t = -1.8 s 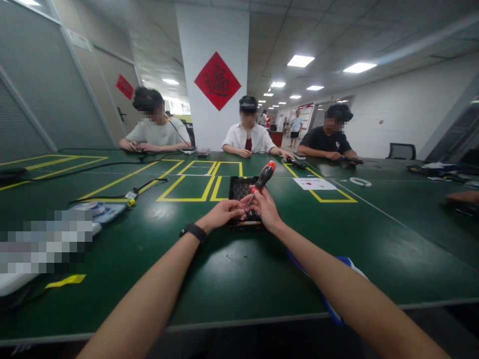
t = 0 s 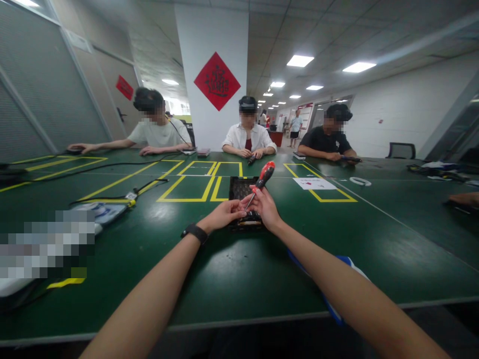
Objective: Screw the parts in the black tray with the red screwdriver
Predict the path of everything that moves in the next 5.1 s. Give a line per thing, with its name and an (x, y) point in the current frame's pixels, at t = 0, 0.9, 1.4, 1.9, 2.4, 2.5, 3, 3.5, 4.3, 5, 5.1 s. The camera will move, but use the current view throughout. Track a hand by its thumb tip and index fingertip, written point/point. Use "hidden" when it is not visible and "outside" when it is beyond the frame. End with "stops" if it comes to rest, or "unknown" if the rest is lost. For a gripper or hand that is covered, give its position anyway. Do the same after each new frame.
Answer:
red and black screwdriver: (260, 182) (262, 183) (262, 183) (262, 184) (260, 183) (259, 182) (260, 182) (262, 182) (270, 181) (267, 182) (263, 182)
left hand: (247, 214)/(244, 214) (247, 215)/(247, 214) (247, 217)/(246, 217) (247, 217)/(245, 216) (247, 216)/(244, 213) (247, 216)/(243, 215) (247, 216)/(244, 213) (241, 208)/(241, 210) (242, 215)/(241, 217) (239, 205)/(242, 213) (237, 201)/(240, 211)
right hand: (258, 190)/(252, 187) (257, 191)/(252, 188) (256, 192)/(251, 188) (257, 191)/(251, 186) (256, 191)/(252, 186) (257, 191)/(251, 187) (257, 191)/(254, 185) (259, 191)/(256, 185) (265, 189)/(264, 183) (262, 189)/(261, 184) (259, 190)/(257, 185)

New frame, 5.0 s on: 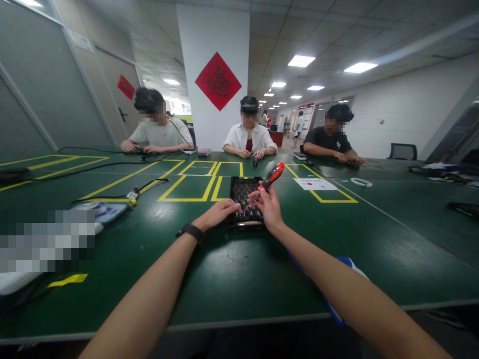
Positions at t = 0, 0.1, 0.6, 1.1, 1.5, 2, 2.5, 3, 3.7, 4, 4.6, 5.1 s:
left hand: (240, 205)/(242, 213) (238, 201)/(241, 212) (238, 199)/(239, 217) (238, 201)/(239, 220) (247, 215)/(242, 215) (248, 216)/(245, 213) (247, 216)/(246, 211) (247, 216)/(244, 216) (247, 216)/(245, 216) (246, 215)/(246, 215) (242, 200)/(242, 199) (244, 202)/(245, 202)

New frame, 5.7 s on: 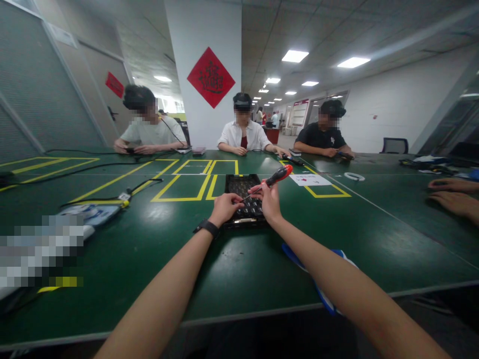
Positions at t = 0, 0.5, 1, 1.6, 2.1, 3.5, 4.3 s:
left hand: (244, 205)/(242, 202) (244, 206)/(244, 201) (245, 204)/(245, 202) (244, 205)/(244, 202) (249, 208)/(247, 200) (252, 202)/(250, 210) (255, 208)/(253, 207)

